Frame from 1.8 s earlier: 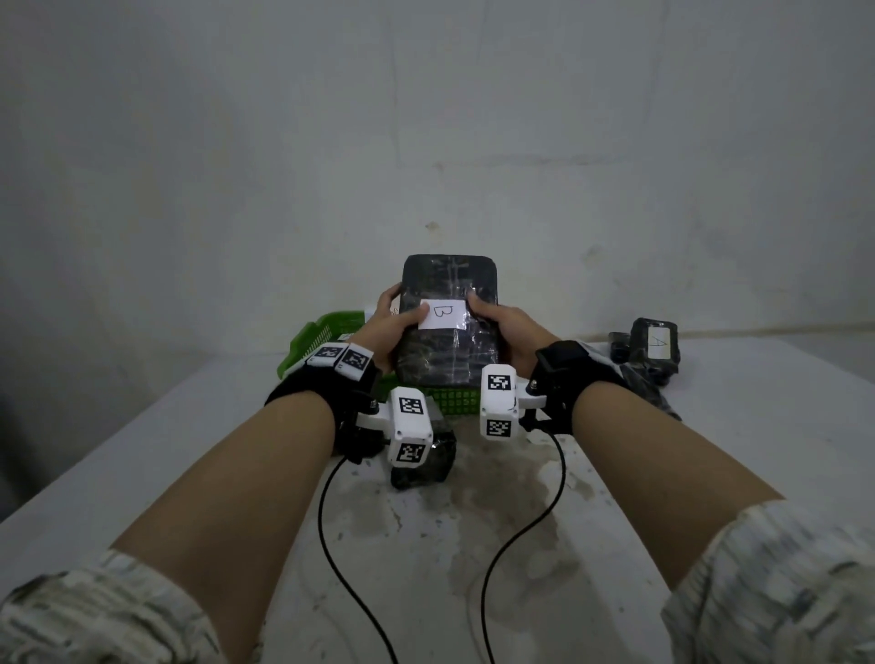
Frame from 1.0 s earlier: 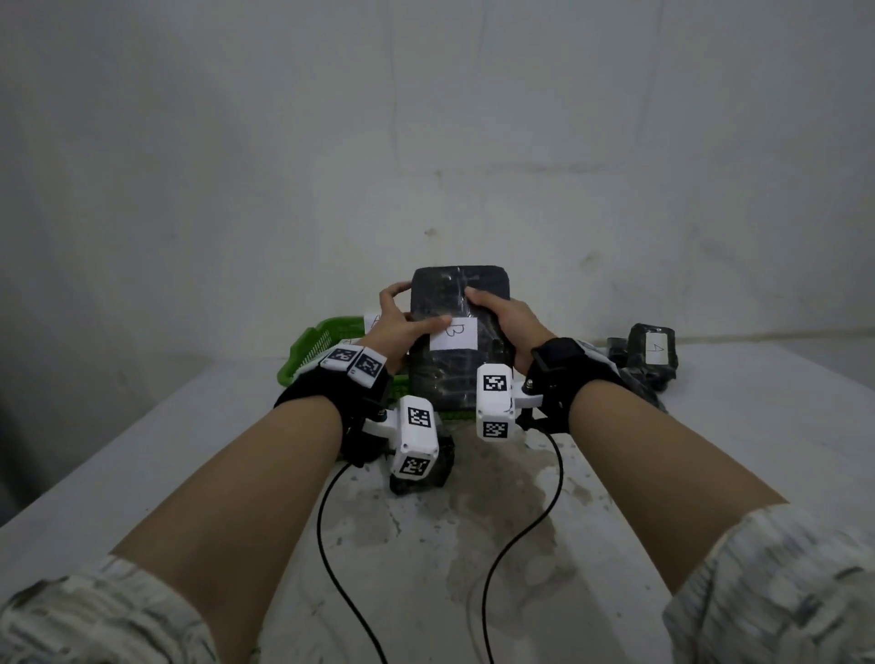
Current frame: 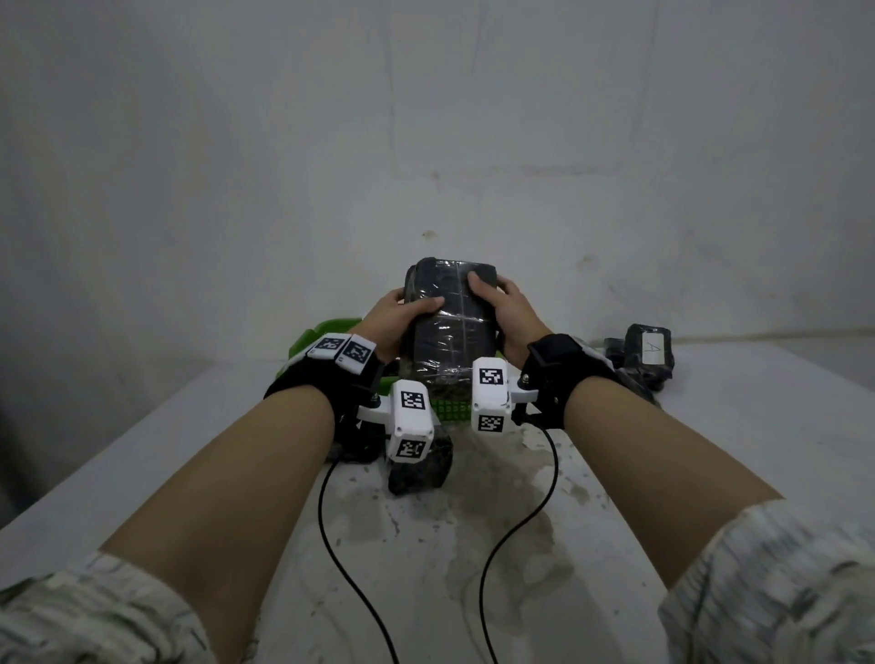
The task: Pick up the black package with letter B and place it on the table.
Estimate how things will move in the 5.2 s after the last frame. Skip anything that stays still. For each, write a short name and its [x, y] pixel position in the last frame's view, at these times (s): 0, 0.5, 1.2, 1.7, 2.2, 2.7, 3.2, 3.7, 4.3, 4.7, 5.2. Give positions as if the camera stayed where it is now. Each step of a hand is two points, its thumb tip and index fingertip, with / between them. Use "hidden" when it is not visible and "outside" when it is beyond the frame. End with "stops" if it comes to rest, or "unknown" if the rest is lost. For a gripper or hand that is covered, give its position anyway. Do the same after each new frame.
large black wrapped box labeled B: [451, 322] [455, 304] [454, 307] [444, 309] [442, 282] [419, 276] [447, 286] [432, 296] [429, 306] [437, 304] [440, 301]
left hand: [442, 301]/[440, 299] [441, 319]/[424, 294] [444, 303]/[435, 286] [447, 276]/[413, 280] [443, 277]/[405, 266] [419, 283]/[391, 272] [404, 303]/[402, 268] [428, 263]/[416, 268] [429, 280]/[408, 282] [435, 283]/[402, 262] [412, 275]/[429, 288]
right hand: [460, 274]/[474, 279] [466, 297]/[469, 296] [458, 277]/[451, 299] [445, 299]/[451, 294] [453, 290]/[451, 281] [449, 282]/[431, 281] [447, 300]/[467, 289] [420, 297]/[456, 263] [436, 308]/[433, 278] [471, 272]/[445, 294] [431, 295]/[444, 280]

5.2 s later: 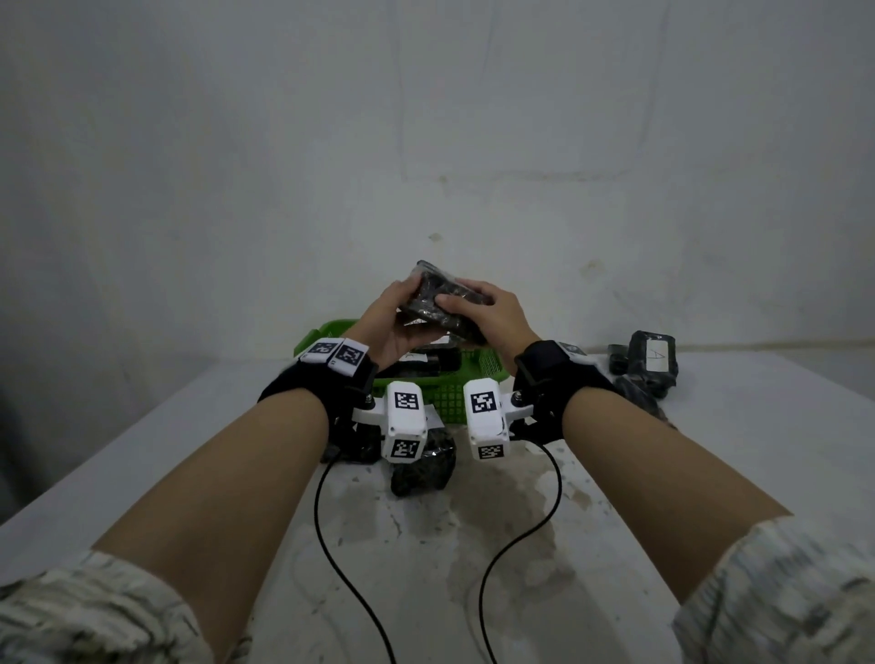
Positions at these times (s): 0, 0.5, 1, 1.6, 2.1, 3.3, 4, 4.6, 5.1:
large black wrapped box labeled B: [446, 304] [446, 311] [452, 295] [441, 310] [442, 321] [398, 350] [342, 465] [334, 489] [325, 496]
left hand: [418, 277]/[435, 290] [436, 303]/[433, 299] [429, 335]/[415, 286] [418, 280]/[416, 277] [422, 300]/[419, 275] [362, 329]/[382, 313] [303, 427]/[314, 437] [285, 469]/[293, 474] [275, 433]/[280, 435]
right hand: [437, 298]/[450, 283] [453, 309]/[456, 291] [463, 283]/[472, 298] [473, 338]/[462, 296] [454, 284]/[458, 305] [436, 332]/[449, 326] [392, 442]/[393, 450] [385, 480]/[380, 487] [390, 475]/[405, 489]

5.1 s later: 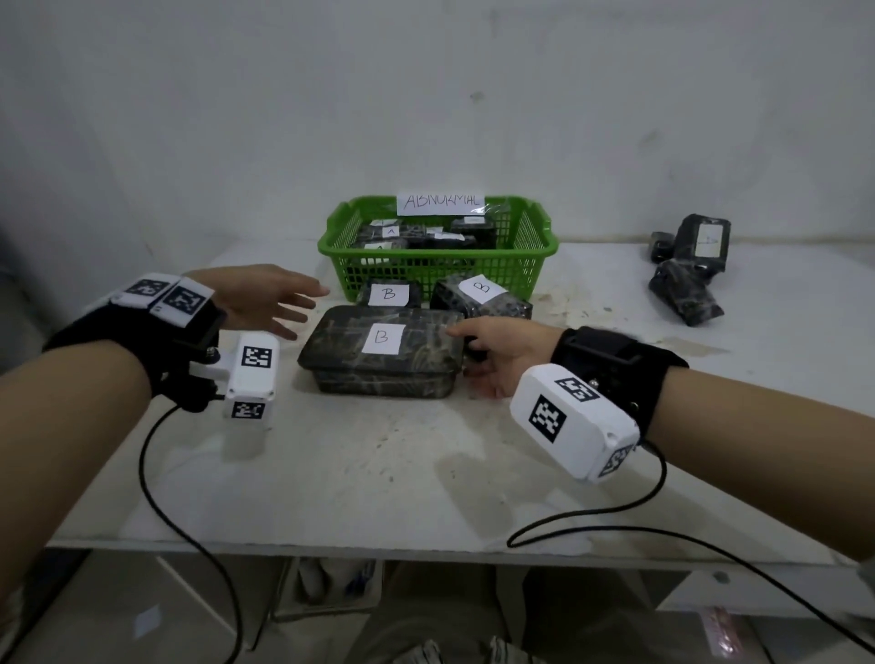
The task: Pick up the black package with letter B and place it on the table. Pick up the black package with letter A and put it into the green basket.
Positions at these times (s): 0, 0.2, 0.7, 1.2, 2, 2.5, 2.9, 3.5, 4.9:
large black wrapped box labeled B: [384, 349] [374, 322] stops
slim black package labeled A: [685, 292] [685, 292] hidden hidden [592, 202] [534, 192] [518, 207] [514, 215] [502, 215]
left hand: [325, 294]/[328, 299] [350, 259]/[342, 253] [564, 215]/[554, 221] [594, 258]/[547, 241] [592, 193]/[548, 204] [531, 186]/[501, 170] [503, 198]/[482, 187] [490, 202]/[477, 196] [480, 202]/[453, 193]
right hand: [442, 337]/[457, 350] [464, 330]/[474, 351] [597, 244]/[615, 242] [650, 298]/[681, 278] [615, 196]/[593, 198] [573, 189]/[575, 182] [555, 187]/[553, 185] [542, 204]/[540, 198] [530, 216]/[541, 202]

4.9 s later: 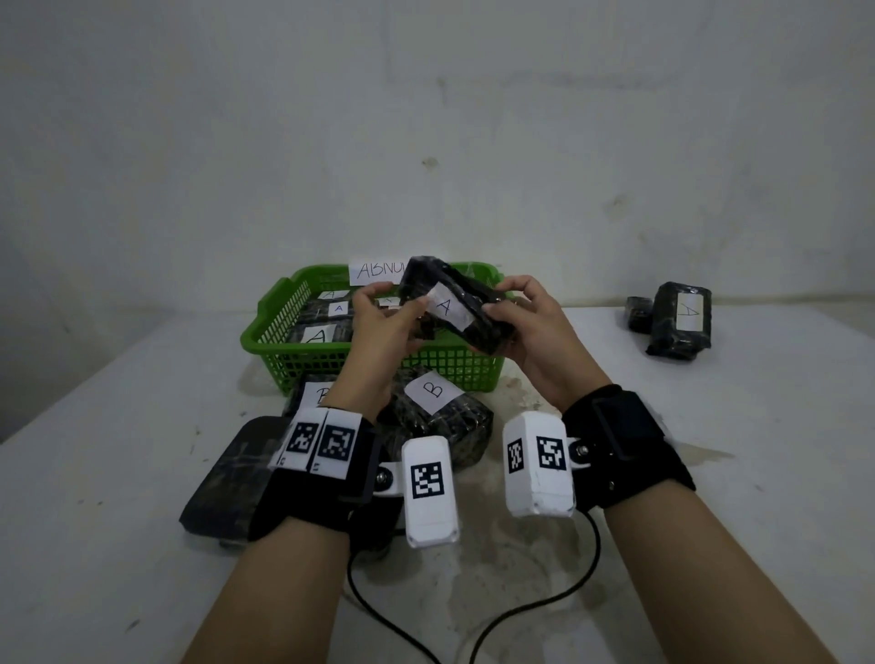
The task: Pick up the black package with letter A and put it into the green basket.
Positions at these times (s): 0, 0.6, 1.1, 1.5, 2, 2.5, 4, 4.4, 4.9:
slim black package labeled A: [453, 304] [443, 297] [452, 309] [480, 302] [502, 304] [491, 311] [493, 326] [487, 314] [482, 291]
left hand: [424, 293]/[394, 280] [446, 300]/[416, 283] [449, 305]/[421, 286] [480, 300]/[453, 280] [495, 295]/[477, 274] [479, 299]/[471, 283] [489, 303]/[468, 264] [484, 306]/[457, 261] [480, 306]/[452, 270]
right hand: [484, 307]/[495, 293] [454, 311]/[469, 296] [454, 323]/[461, 286] [486, 304]/[473, 281] [509, 298]/[498, 289] [498, 290]/[506, 283] [500, 300]/[503, 285] [488, 329]/[492, 277] [490, 311]/[489, 270]

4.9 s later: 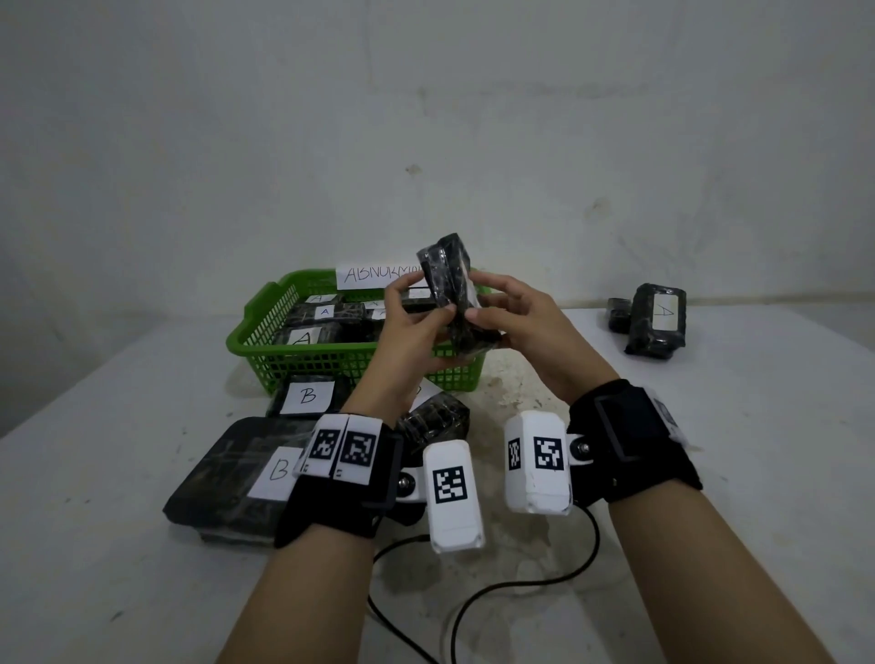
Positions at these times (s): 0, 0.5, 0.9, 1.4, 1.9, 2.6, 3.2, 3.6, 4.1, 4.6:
slim black package labeled A: [457, 293] [462, 291] [462, 292] [447, 290] [479, 297] [445, 290] [383, 280] [388, 322] [377, 335] [385, 336]
left hand: [454, 307]/[428, 273] [432, 277]/[452, 283] [462, 305]/[455, 286] [457, 310]/[434, 294] [465, 321]/[467, 279] [413, 265]/[419, 268] [349, 288]/[371, 288] [333, 309]/[334, 322] [359, 324]/[346, 335] [375, 335]/[359, 349]
right hand: [463, 312]/[463, 272] [475, 303]/[469, 283] [476, 307]/[469, 286] [479, 317]/[489, 296] [490, 280]/[500, 275] [473, 283]/[468, 244] [405, 280]/[416, 297] [421, 317]/[426, 311] [410, 334]/[423, 335] [418, 298]/[425, 298]

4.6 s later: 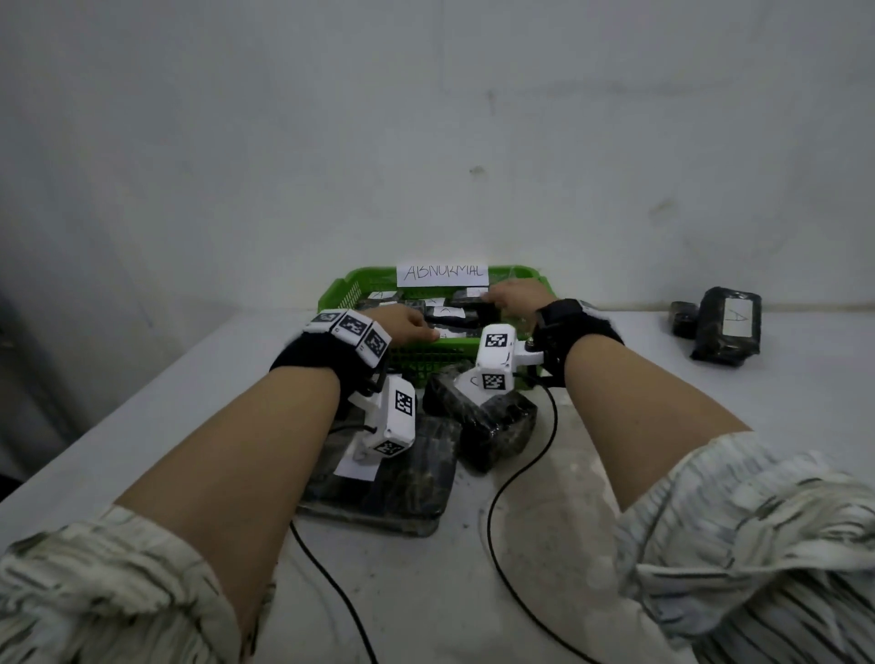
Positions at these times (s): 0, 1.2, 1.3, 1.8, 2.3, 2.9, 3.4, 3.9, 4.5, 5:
wide black package labeled A: [729, 326] [736, 320] [731, 320] [650, 299] [541, 261] [525, 261] [528, 260] [525, 272] [534, 285] [546, 271]
left hand: [443, 331]/[425, 344] [624, 338]/[574, 303] [622, 340]/[572, 304] [612, 254]/[559, 262] [517, 251]/[496, 242] [502, 274]/[482, 237] [511, 241]/[502, 254] [512, 267]/[498, 244] [523, 261]/[511, 226] [520, 230]/[536, 238]
right hand: [482, 297]/[487, 297] [706, 333]/[754, 342] [699, 332]/[741, 340] [663, 287]/[667, 286] [547, 248]/[557, 246] [527, 260]/[543, 244] [531, 290]/[530, 241] [517, 298]/[524, 256] [539, 253]/[532, 267] [545, 245]/[549, 237]

